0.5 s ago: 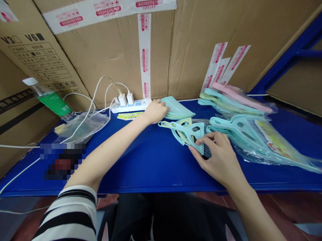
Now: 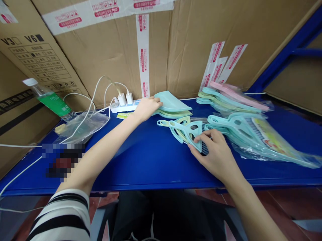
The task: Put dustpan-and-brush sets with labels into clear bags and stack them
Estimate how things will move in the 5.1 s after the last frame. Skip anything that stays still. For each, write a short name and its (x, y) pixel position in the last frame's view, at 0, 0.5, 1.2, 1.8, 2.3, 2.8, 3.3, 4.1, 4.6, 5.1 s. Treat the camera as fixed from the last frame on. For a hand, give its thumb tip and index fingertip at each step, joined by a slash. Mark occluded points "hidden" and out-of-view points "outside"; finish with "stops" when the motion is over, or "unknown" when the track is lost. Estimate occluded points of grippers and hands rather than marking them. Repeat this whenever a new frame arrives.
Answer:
light blue dustpan: (170, 102) (139, 124) (139, 143) (134, 146) (139, 150) (141, 148) (142, 150) (145, 155) (135, 153) (136, 151)
light blue hand brush: (198, 134) (197, 135) (160, 137) (144, 139) (142, 146) (144, 145) (143, 147) (146, 152) (137, 151) (136, 149)
yellow-green paper label: (125, 116) (125, 116) (125, 116) (125, 116) (125, 116) (125, 116) (125, 116) (125, 116) (125, 116) (135, 116)
left hand: (154, 105)/(158, 108) (121, 131)/(127, 133) (128, 151)/(132, 155) (119, 135)/(122, 139) (121, 139)/(126, 145) (125, 139)/(126, 146) (127, 140)/(128, 145) (131, 144)/(130, 149) (120, 141)/(120, 147) (136, 123)/(139, 118)
right hand: (191, 142)/(194, 144) (191, 142)/(194, 144) (152, 143)/(156, 149) (127, 155)/(137, 152) (137, 150)/(138, 149) (169, 131)/(167, 126) (170, 130)/(167, 127) (143, 164)/(135, 145) (145, 160)/(140, 139) (146, 154)/(142, 137)

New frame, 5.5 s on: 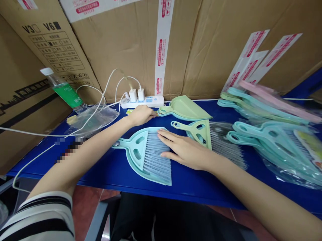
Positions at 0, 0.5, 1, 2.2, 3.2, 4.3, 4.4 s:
light blue dustpan: (147, 157) (147, 157) (147, 157) (147, 157) (147, 157) (157, 151) (157, 151)
light blue hand brush: (145, 150) (145, 150) (145, 150) (145, 150) (145, 150) (156, 146) (155, 146)
yellow-green paper label: (150, 112) (146, 120) (152, 151) (160, 150) (161, 149) (167, 148) (167, 148)
left hand: (151, 117)/(155, 118) (144, 125)/(145, 130) (144, 155)/(146, 163) (155, 176)/(151, 160) (157, 177)/(152, 158) (143, 151)/(146, 134) (143, 151)/(143, 134)
right hand: (159, 154)/(154, 137) (164, 146)/(159, 137) (173, 139)/(164, 139) (159, 156)/(158, 145) (161, 155)/(161, 144) (163, 154)/(159, 136) (163, 154)/(159, 137)

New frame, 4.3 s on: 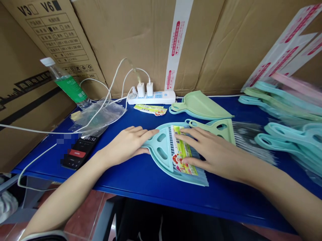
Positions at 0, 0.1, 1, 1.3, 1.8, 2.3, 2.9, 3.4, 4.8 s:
light blue dustpan: (173, 154) (172, 154) (171, 153) (173, 153) (175, 154) (173, 150) (176, 151) stops
yellow-green paper label: (183, 150) (183, 150) (182, 151) (183, 151) (185, 152) (183, 147) (186, 148) (187, 143) (184, 145)
clear plastic bag: (103, 116) (103, 116) (107, 113) (116, 124) (114, 127) (114, 127) (114, 127) (113, 131) (138, 151)
left hand: (155, 153)/(157, 134) (155, 153)/(154, 133) (115, 121)/(122, 119) (125, 142)/(127, 149) (143, 162)/(147, 138) (147, 148)/(153, 134) (148, 148)/(150, 134) (128, 132)/(128, 125) (149, 140)/(155, 132)
right hand: (179, 158)/(172, 136) (179, 158)/(173, 137) (185, 142)/(179, 134) (185, 143)/(178, 133) (185, 142)/(179, 132) (186, 134)/(184, 120) (184, 137)/(189, 109) (185, 135)/(186, 109) (184, 137)/(188, 107)

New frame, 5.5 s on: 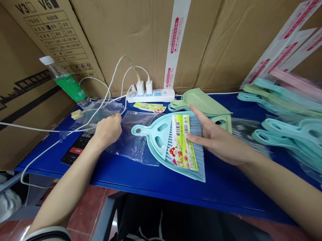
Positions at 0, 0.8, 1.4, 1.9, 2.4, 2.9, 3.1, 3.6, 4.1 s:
light blue dustpan: (173, 146) (171, 146) (167, 146) (167, 146) (167, 146) (166, 144) (160, 143) (151, 140) (143, 139)
light blue hand brush: (168, 139) (167, 140) (164, 140) (164, 141) (164, 141) (162, 140) (158, 138) (148, 136) (141, 136)
yellow-green paper label: (182, 142) (180, 144) (178, 143) (177, 144) (177, 145) (174, 142) (169, 142) (160, 139) (153, 139)
clear plastic bag: (135, 137) (147, 142) (145, 140) (145, 140) (145, 139) (145, 141) (147, 140) (148, 142) (148, 143)
left hand: (115, 122)/(119, 122) (131, 124)/(132, 129) (128, 129)/(127, 124) (131, 128)/(128, 122) (133, 129)/(129, 120) (131, 129)/(129, 121) (124, 128)/(126, 123) (115, 124)/(121, 123) (109, 123)/(114, 121)
right hand: (183, 132)/(188, 105) (181, 133)/(182, 106) (176, 137)/(180, 108) (177, 137)/(180, 111) (178, 136)/(178, 110) (178, 132)/(182, 109) (177, 134)/(185, 110) (176, 137)/(179, 112) (177, 137)/(175, 114)

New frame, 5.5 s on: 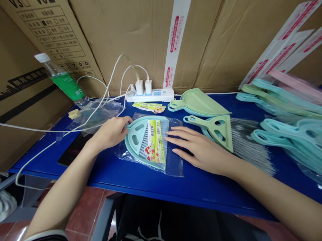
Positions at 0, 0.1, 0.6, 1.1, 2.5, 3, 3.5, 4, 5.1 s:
light blue dustpan: (145, 141) (145, 141) (145, 141) (144, 141) (143, 141) (144, 141) (143, 141) (143, 141) (154, 134)
light blue hand brush: (143, 137) (143, 137) (143, 137) (143, 137) (142, 137) (142, 137) (142, 137) (142, 137) (152, 129)
clear plastic bag: (150, 145) (150, 145) (150, 145) (150, 145) (149, 144) (150, 145) (150, 145) (149, 145) (157, 142)
left hand: (123, 127)/(132, 126) (123, 127)/(132, 126) (123, 127)/(131, 126) (121, 127)/(130, 124) (114, 127)/(126, 127) (114, 127)/(126, 127) (115, 127)/(127, 127) (113, 126)/(125, 125) (147, 155)/(150, 167)
right hand: (173, 148)/(161, 141) (173, 147)/(162, 142) (173, 150)/(159, 142) (170, 159)/(156, 146) (171, 159)/(159, 139) (171, 159)/(158, 146) (172, 158)/(159, 145) (171, 160)/(165, 132) (185, 134)/(173, 130)

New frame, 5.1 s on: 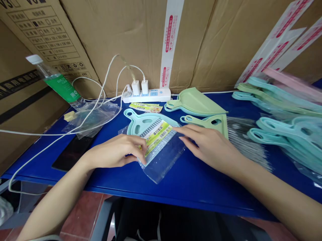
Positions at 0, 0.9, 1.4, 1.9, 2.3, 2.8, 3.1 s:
light blue dustpan: (150, 135) (156, 130) (155, 130) (159, 132) stops
light blue hand brush: (148, 130) (155, 126) (154, 126) (158, 128) (161, 126) stops
clear plastic bag: (153, 144) (158, 140) (158, 140) (161, 142) stops
left hand: (143, 158)/(146, 169) (142, 145)/(144, 144) (140, 149)/(143, 152) (143, 151)/(148, 151) (146, 148)/(147, 152) (148, 149)/(146, 153) (147, 147)/(144, 148)
right hand: (182, 135)/(170, 130) (183, 142)/(176, 136) (182, 142)/(181, 145) (188, 148)/(189, 154) (190, 146)/(191, 152) (181, 146)/(180, 150) (178, 144)/(179, 153)

